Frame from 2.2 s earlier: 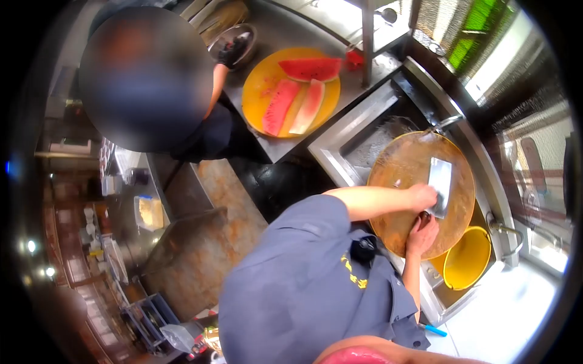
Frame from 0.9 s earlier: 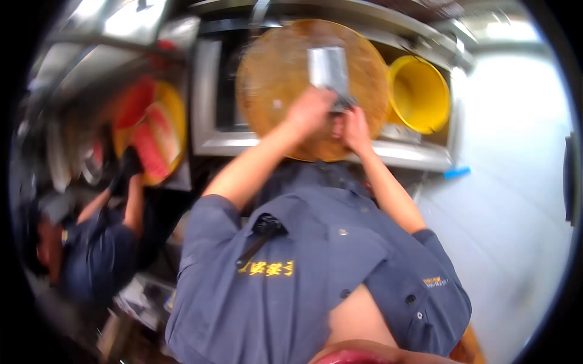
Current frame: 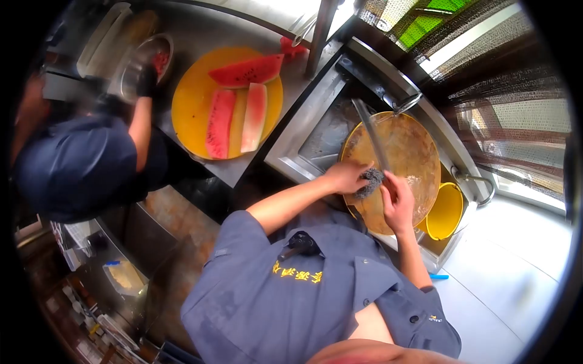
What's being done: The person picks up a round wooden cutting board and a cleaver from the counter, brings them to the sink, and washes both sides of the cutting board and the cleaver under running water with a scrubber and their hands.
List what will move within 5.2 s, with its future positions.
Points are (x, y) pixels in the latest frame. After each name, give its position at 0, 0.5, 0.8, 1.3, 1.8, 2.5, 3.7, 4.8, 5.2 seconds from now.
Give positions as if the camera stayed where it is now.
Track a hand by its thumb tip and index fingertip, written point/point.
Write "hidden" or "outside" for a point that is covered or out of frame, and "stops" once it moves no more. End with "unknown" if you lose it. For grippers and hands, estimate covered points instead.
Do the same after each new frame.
steel cleaver: (372, 138) (254, 26) (242, 14) (230, 6) (251, 16) (283, 35) stops
left hand: (365, 184)/(371, 164) (271, 162)/(275, 155) (260, 176)/(262, 171) (271, 209)/(270, 202) (350, 235)/(348, 223) (322, 249)/(317, 246) (322, 265)/(318, 266) outside (351, 328)/(355, 315)
right hand: (384, 189)/(386, 174) (246, 46)/(246, 31) (248, 26)/(239, 15) (240, 42)/(233, 19) (404, 194)/(413, 179) (421, 252)/(420, 247) (392, 269)/(392, 268) (399, 308)/(399, 305) (405, 305)/(401, 303)

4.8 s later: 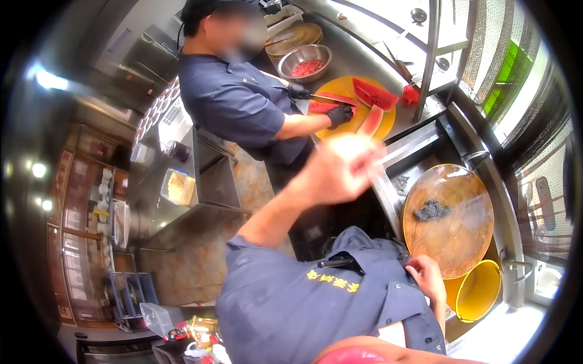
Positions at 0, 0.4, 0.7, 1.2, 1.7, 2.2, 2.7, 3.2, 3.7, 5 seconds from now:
left hand: (371, 174)/(361, 159) (358, 256)/(369, 248) (370, 256)/(379, 252) (338, 261)/(335, 257) (363, 251)/(375, 245) (369, 260)/(378, 254) (369, 263)/(372, 257) (417, 216)/(445, 211) (435, 187)/(474, 186) (394, 94)/(411, 65)
right hand: (411, 267)/(413, 263) (416, 280)/(413, 274) (423, 289)/(421, 285) (406, 275)/(408, 271) (398, 267)/(400, 262) (394, 260)/(398, 257) (416, 295)/(417, 292) (469, 291)/(479, 279) (497, 286)/(511, 275) (508, 225)/(528, 205)

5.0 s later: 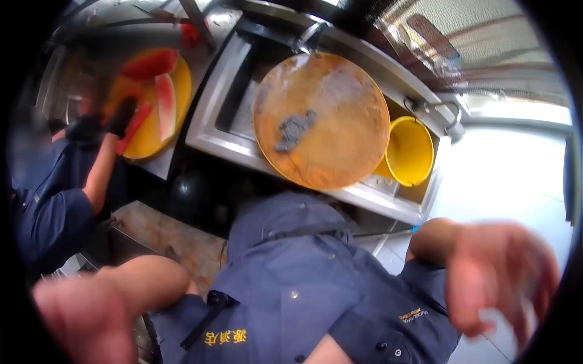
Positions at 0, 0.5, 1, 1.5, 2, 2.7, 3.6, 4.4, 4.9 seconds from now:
round wooden cutting board: (322, 121) (321, 121) (314, 117) (313, 119) (304, 109) (319, 99) (324, 105) stops
steel wool scrubber: (293, 130) (292, 132) (340, 86) (353, 85) (327, 98) (368, 77) (307, 108) (335, 145) (325, 154)
right hand: (471, 323)/(517, 320) (260, 135)/(258, 118) (313, 71)/(321, 60) (330, 67)/(332, 58) (295, 88)/(295, 83) (368, 59)/(370, 57) (312, 107)/(306, 100) (346, 146)/(343, 138) (337, 155)/(334, 148)

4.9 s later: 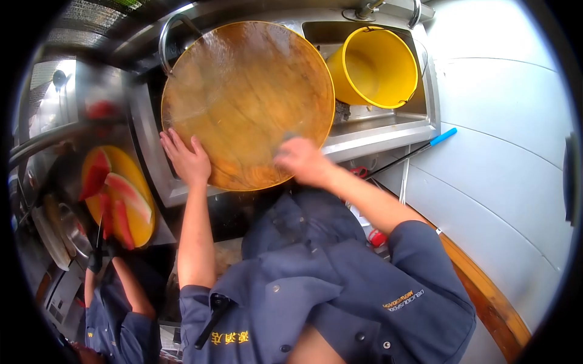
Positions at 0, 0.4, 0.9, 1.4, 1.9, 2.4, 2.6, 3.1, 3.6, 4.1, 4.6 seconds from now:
round wooden cutting board: (248, 106) (250, 106) (245, 109) (248, 109) (254, 105) (255, 102) (254, 104) (243, 109) (248, 101) (265, 105) (262, 111)
steel wool scrubber: (287, 144) (283, 174) (353, 89) (261, 61) (305, 76) hidden hidden hidden (371, 109) (340, 120) (225, 122)
small steel wool clump: (341, 111) (341, 111) hidden hidden hidden hidden hidden hidden hidden (388, 97) (355, 113)
left hand: (194, 137)/(171, 129) (196, 136)/(173, 128) (241, 68)/(218, 51) (215, 161)/(190, 145) (208, 153)/(189, 146) (212, 150)/(190, 144) (209, 154)/(196, 163) (191, 161)/(183, 161) (196, 129)/(172, 128) (221, 147)/(194, 154) (208, 156)/(197, 154)
right hand: (285, 165)/(276, 161) (278, 194)/(268, 190) (364, 76)/(356, 70) (258, 74)/(248, 61) (315, 88)/(302, 77) (336, 110)/(334, 99) (327, 114)/(334, 103) (318, 113)/(322, 100) (380, 117)/(384, 114) (341, 151)/(344, 132) (206, 150)/(209, 122)

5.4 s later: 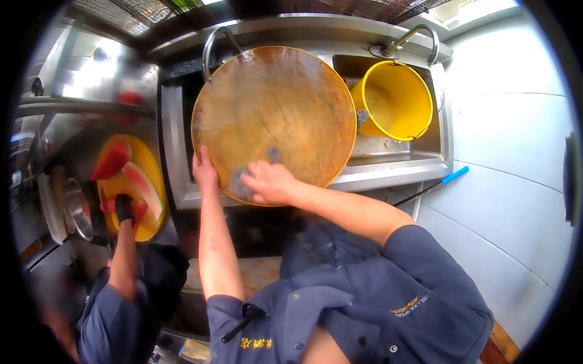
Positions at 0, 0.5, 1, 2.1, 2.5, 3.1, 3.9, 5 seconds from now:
round wooden cutting board: (274, 126) (275, 127) (283, 128) (252, 134) (257, 132) (252, 133) stops
steel wool scrubber: (248, 178) (308, 136) (315, 115) (248, 106) (246, 86) (191, 106) (216, 82) (250, 119)
left hand: (202, 147)/(203, 145) (209, 144)/(202, 141) (205, 111)/(211, 111) (190, 147)/(191, 154) (200, 145)/(207, 154) (162, 125)/(162, 112) (171, 116)/(172, 103) (176, 118)/(178, 104)
right hand: (258, 188)/(249, 169) (313, 149)/(310, 127) (322, 128)/(315, 105) (251, 114)/(247, 99) (247, 91)/(247, 75) (196, 106)/(193, 100) (218, 82)/(220, 81) (258, 127)/(254, 111)

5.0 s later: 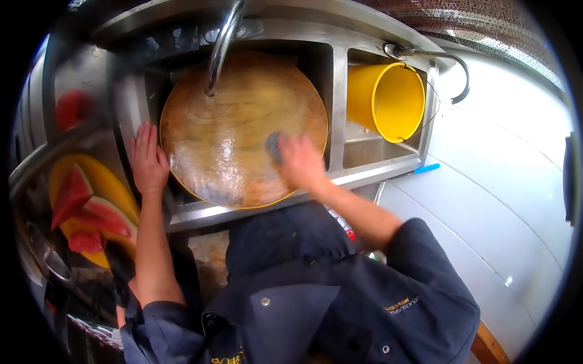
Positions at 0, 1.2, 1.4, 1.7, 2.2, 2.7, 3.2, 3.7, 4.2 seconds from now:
steel wool scrubber: (277, 147) (189, 150) (243, 112) (168, 119) (176, 151) (175, 160) (175, 171) (174, 183) (280, 190)
left hand: (155, 146)/(154, 124) (149, 146)/(147, 125) (147, 147)/(144, 125) (145, 149)/(144, 125) (140, 151)/(138, 130) (134, 166)/(129, 149) (126, 181)/(119, 166) (134, 160)/(130, 139) (189, 116)/(175, 92)
right hand: (289, 159)/(282, 137) (202, 163)/(183, 147) (256, 118)/(240, 103) (173, 122)/(167, 112) (190, 147)/(167, 142) (269, 74)/(275, 68) (245, 111)/(242, 98) (193, 184)/(167, 173) (295, 201)/(276, 180)

